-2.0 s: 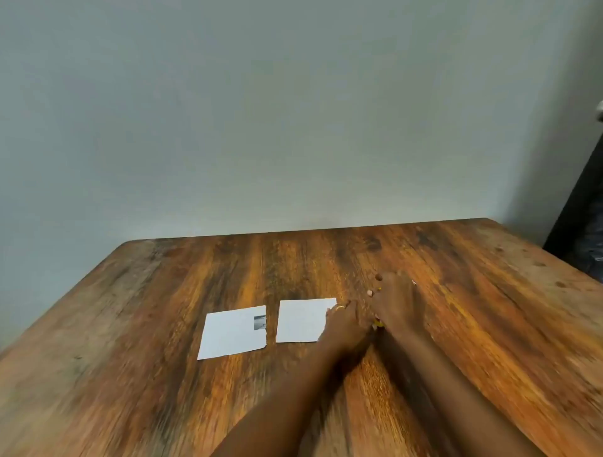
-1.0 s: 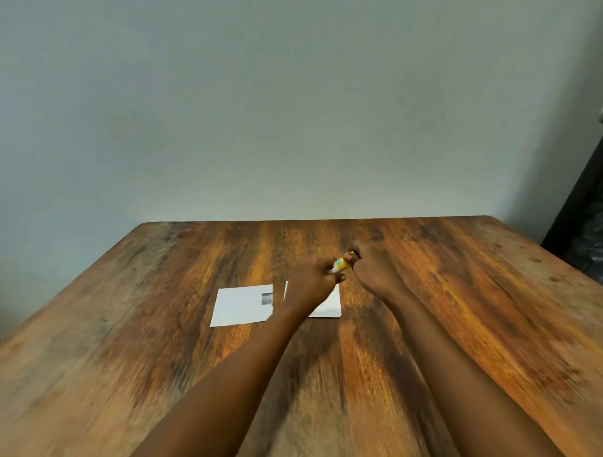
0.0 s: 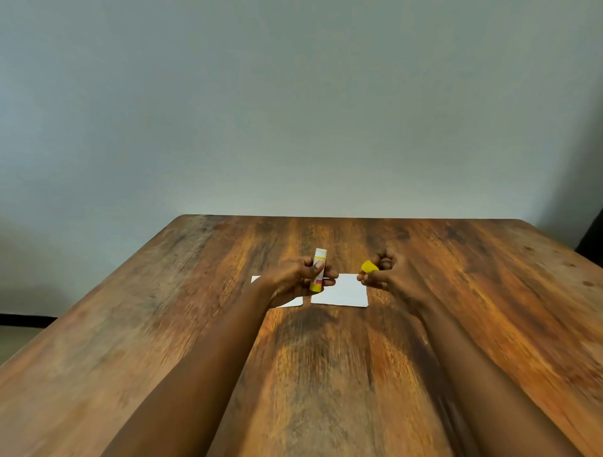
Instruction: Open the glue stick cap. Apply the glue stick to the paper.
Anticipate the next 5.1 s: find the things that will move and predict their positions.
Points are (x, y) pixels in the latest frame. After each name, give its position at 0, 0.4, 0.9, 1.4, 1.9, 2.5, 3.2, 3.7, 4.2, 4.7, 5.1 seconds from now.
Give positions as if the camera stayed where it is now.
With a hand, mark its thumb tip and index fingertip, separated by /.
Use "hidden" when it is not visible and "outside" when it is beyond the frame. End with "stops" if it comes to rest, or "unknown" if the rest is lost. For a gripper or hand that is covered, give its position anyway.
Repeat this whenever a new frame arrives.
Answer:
white and yellow glue stick: (318, 270) (323, 269) (327, 258) (330, 247) (323, 247) (323, 247) (322, 248) (326, 249) (333, 247) (331, 246) (330, 243)
yellow glue stick cap: (368, 268) (402, 297) (403, 301) stops
left hand: (321, 265)/(332, 269) (328, 268)/(329, 261) (328, 256)/(323, 246) (330, 244)/(327, 240) (322, 245)/(323, 242) (320, 247)/(323, 244) (321, 246)/(323, 242) (325, 246)/(324, 243) (332, 245)/(330, 238) stops
right hand: (363, 277)/(371, 265) (397, 302)/(398, 294) (388, 294)/(400, 281) (331, 263)/(334, 257) (332, 257)/(320, 262) (334, 254)/(321, 264) (332, 257)/(326, 259) (337, 255)/(324, 260) (340, 255)/(328, 268) (340, 258)/(328, 271) (336, 259)/(327, 258)

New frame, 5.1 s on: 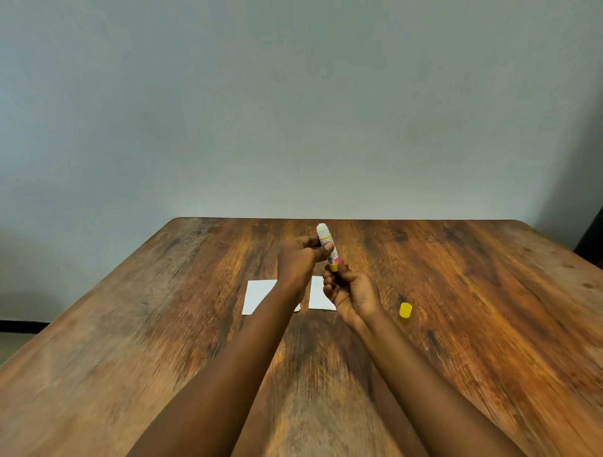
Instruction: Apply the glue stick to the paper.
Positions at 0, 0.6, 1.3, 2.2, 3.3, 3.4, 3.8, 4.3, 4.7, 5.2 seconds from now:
white and yellow glue stick: (329, 248) (325, 245) (324, 248) (364, 279) (333, 279) (330, 279) (324, 282) (322, 282) (327, 282) (342, 281)
plain white paper sheet: (321, 295) (321, 295) (321, 295) (321, 295) (333, 311) stops
left hand: (329, 246)/(326, 238) (326, 243)/(324, 238) (324, 246)/(321, 241) (313, 288)/(315, 278) (312, 309)/(311, 303) stops
right hand: (335, 264)/(325, 263) (335, 257)/(322, 264) (334, 260)/(321, 275) (373, 275)/(365, 278) (328, 276)/(324, 284) (324, 276)/(323, 285) (318, 279)/(320, 288) (316, 280)/(319, 287) (320, 281)/(324, 287) (337, 279)/(340, 287)

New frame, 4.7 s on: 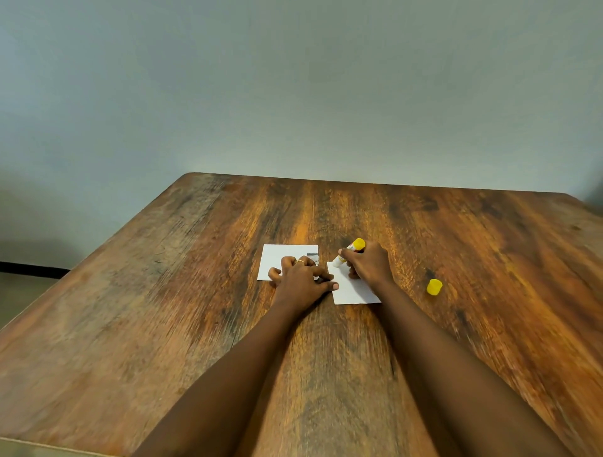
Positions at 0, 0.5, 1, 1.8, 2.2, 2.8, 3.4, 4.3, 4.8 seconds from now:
white and yellow glue stick: (350, 252) (366, 252) (385, 253) (402, 253) (406, 251) (398, 252) (399, 255) (407, 277) (411, 278)
plain white paper sheet: (357, 284) (357, 284) (357, 284) (357, 284) (364, 283) (367, 283) stops
left hand: (335, 280)/(329, 275) (335, 281)/(329, 275) (334, 280)/(329, 275) (333, 282)/(335, 273) (347, 271)/(354, 263) (366, 281)/(368, 267) stops
right hand: (342, 250)/(346, 257) (361, 249)/(364, 259) (380, 251)/(382, 261) (396, 250)/(398, 254) (399, 246)/(401, 252) (391, 251)/(394, 259) (391, 254)/(396, 264) (398, 275)/(405, 281) (401, 275)/(407, 283)

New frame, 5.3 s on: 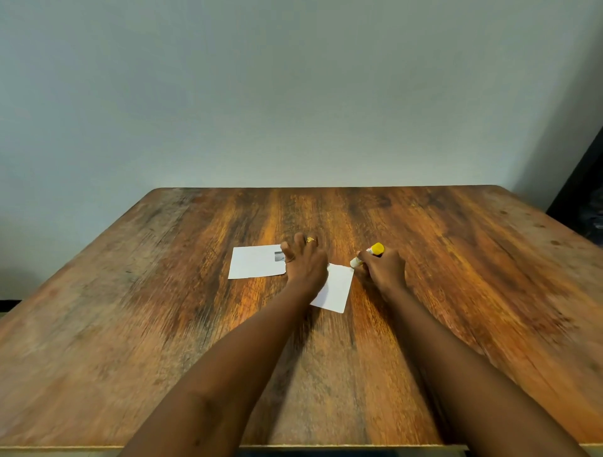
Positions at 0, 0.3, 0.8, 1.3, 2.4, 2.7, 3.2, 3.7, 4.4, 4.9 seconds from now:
white and yellow glue stick: (367, 254) (364, 252) (359, 249) (354, 250) (357, 257) (360, 264) (363, 272) (372, 267) (365, 260) (362, 258)
left hand: (320, 264)/(317, 252) (333, 277)/(333, 266) (340, 278)/(329, 267) (333, 276)/(329, 266) (332, 276)/(327, 265) (332, 277)/(326, 266) (331, 276)/(326, 264) (331, 276)/(324, 265) (333, 273)/(328, 265) (340, 283)/(337, 271)
right hand: (360, 252)/(363, 259) (357, 250)/(360, 256) (353, 247)/(356, 255) (349, 247)/(352, 257) (350, 257)/(358, 262) (352, 264)/(360, 271) (354, 275)/(366, 277) (363, 266)/(370, 273) (356, 257)/(362, 265) (354, 257)/(360, 265)

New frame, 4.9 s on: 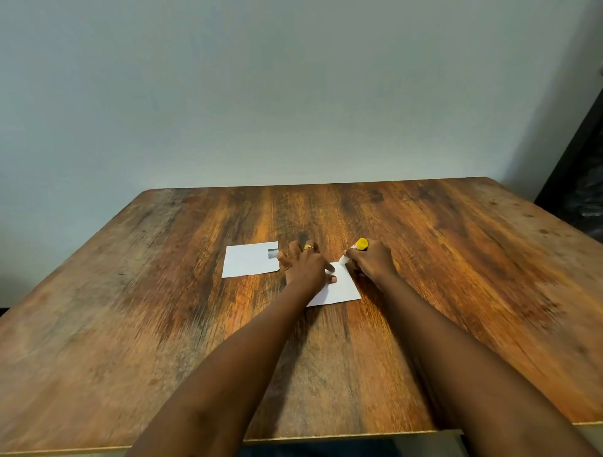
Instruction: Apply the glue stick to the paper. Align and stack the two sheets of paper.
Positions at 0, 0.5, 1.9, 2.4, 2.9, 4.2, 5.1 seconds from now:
white and yellow glue stick: (354, 252) (353, 254) (366, 280) (391, 265) (411, 256) hidden (395, 266)
left hand: (334, 277)/(330, 266) (333, 278)/(329, 266) (330, 276)/(328, 266) (328, 273)/(329, 264) (333, 268)/(337, 262) (235, 253)/(227, 257) (227, 248)/(223, 250)
right hand: (347, 251)/(352, 259) (345, 255)/(352, 261) (353, 275)/(363, 283) (393, 259)/(388, 259) (414, 258)/(406, 252) (355, 246)/(366, 243) (245, 272)/(256, 262)

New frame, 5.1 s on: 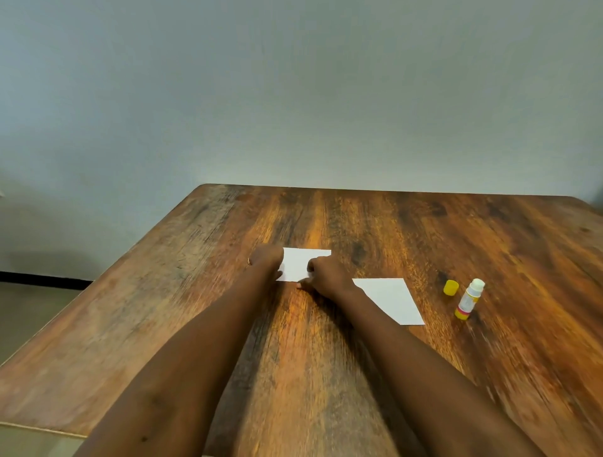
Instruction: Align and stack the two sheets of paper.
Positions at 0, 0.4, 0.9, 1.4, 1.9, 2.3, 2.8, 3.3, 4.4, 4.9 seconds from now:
white paper sheet with gray mark: (302, 264) (301, 266) (302, 265) (318, 233) (363, 258) (381, 279) (381, 290) (382, 293) stops
left hand: (282, 254)/(276, 254) (292, 253)/(290, 262) unknown
right hand: (298, 281)/(309, 270) (292, 276)/(299, 263) (285, 279)/(301, 264) (336, 239)/(335, 238) (390, 258)/(393, 260) (408, 278)/(417, 281) (409, 284)/(413, 285) (410, 290)/(416, 288) stops

